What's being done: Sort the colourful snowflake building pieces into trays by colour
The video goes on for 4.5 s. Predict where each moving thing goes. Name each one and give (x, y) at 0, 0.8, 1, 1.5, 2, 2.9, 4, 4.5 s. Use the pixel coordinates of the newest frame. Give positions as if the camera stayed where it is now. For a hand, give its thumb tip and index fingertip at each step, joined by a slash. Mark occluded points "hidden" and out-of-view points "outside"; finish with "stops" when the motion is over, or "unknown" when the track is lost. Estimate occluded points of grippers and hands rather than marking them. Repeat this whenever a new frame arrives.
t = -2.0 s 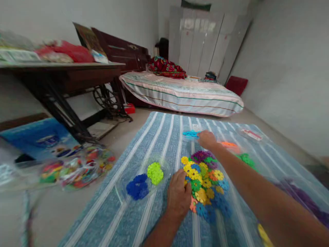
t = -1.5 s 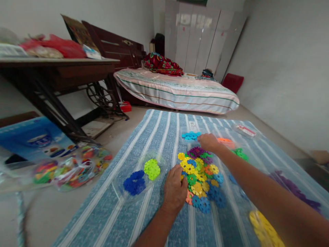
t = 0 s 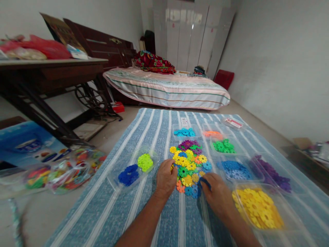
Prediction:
left hand: (173, 167)/(176, 162) (172, 167)/(175, 164) (173, 166)/(175, 162) (190, 177)/(192, 175) (175, 163)/(176, 167) (167, 158)/(168, 160) (179, 158)/(179, 164) (195, 175)/(191, 182)
right hand: (204, 181)/(200, 177) (190, 159)/(189, 158) (194, 161)/(193, 162) (200, 176)/(200, 182) (205, 176)/(202, 174) (207, 174)/(204, 173) (205, 173)/(201, 172) (198, 178)/(196, 178)

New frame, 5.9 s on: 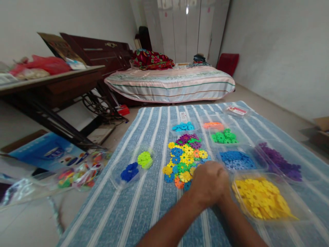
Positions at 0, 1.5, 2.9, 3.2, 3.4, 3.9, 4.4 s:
orange snowflake piece: (179, 183) (179, 183) (179, 183) (179, 183) (184, 173) (196, 149) (208, 125)
left hand: (224, 174)/(227, 178) (202, 177)/(205, 181) (233, 177)/(238, 181) (212, 171)/(215, 171) (185, 168)/(183, 165) (183, 169)/(183, 169) (209, 130)/(209, 128)

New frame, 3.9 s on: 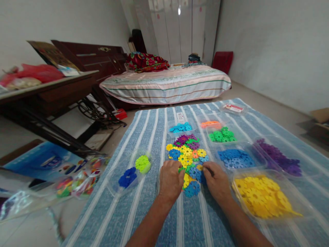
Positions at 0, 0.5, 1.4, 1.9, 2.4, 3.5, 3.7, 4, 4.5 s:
orange snowflake piece: (193, 150) (204, 125) hidden hidden hidden hidden hidden hidden hidden
left hand: (182, 171)/(182, 171) (205, 130)/(206, 128) (185, 183)/(186, 176) (197, 170)/(197, 176) (217, 179)/(222, 179) (185, 182)/(183, 187) (183, 176)/(180, 181) (183, 172)/(182, 176) (193, 152)/(193, 154)

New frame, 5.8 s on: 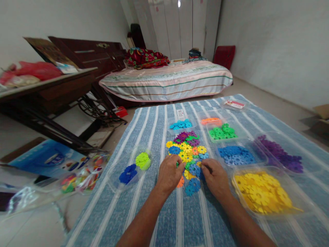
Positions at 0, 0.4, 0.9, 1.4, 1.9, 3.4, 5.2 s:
left hand: (183, 163)/(182, 167) (214, 158)/(215, 157) (195, 174)/(195, 168) (190, 161)/(191, 166) (199, 165)/(200, 163) (196, 169)/(196, 173) (206, 162)/(208, 162)
right hand: (204, 166)/(200, 165) (205, 166)/(201, 164) (206, 165)/(201, 161) stops

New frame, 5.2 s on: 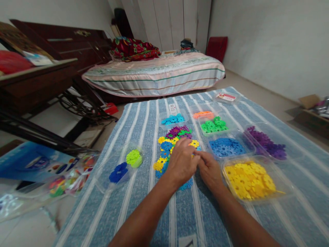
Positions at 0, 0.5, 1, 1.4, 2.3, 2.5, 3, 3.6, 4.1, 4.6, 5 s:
yellow snowflake piece: hidden (192, 158) (192, 158) (192, 159) (192, 160) (192, 160) (192, 163) (192, 164) (191, 164) (207, 161) hidden
light blue snowflake piece: hidden hidden (181, 190) (181, 190) (181, 190) (181, 190) (181, 190) hidden hidden (169, 178) (169, 177)
left hand: (197, 157)/(199, 156) (185, 186)/(188, 179) (182, 163)/(182, 167) (199, 145)/(201, 144) (186, 195)/(183, 188) (183, 192)/(181, 186) (176, 186)/(178, 182) (173, 183)/(178, 183) (170, 180)/(175, 179) (167, 178)/(172, 176) (167, 178)/(170, 172)
right hand: (198, 157)/(194, 154) (198, 157)/(193, 155) (197, 158)/(193, 156) (197, 159)/(193, 157) (194, 161)/(194, 156) (192, 162)/(192, 158) (192, 164)/(194, 162) (190, 166)/(192, 169) (193, 163)/(194, 160) (212, 165)/(210, 160) (207, 181)/(206, 176)

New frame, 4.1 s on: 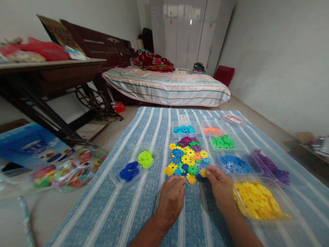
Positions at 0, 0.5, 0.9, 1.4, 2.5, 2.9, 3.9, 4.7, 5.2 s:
yellow snowflake piece: (204, 173) (223, 171) hidden hidden hidden hidden hidden hidden hidden
light blue snowflake piece: hidden (184, 181) (184, 181) (184, 180) (186, 141) (186, 129) hidden hidden hidden
left hand: (183, 185)/(188, 185) (181, 182)/(186, 180) (180, 182)/(184, 176) (178, 182)/(181, 175) (164, 176)/(169, 167) (167, 177)/(169, 167) (165, 175)/(168, 167) (166, 175)/(170, 169) (165, 175)/(171, 169)
right hand: (207, 171)/(206, 169) (228, 175)/(225, 171) (223, 189)/(220, 185) (187, 183)/(186, 189) (181, 176)/(179, 173) (186, 135)/(186, 134) (192, 167)/(190, 170) (230, 192)/(228, 189) (175, 185)/(175, 177)

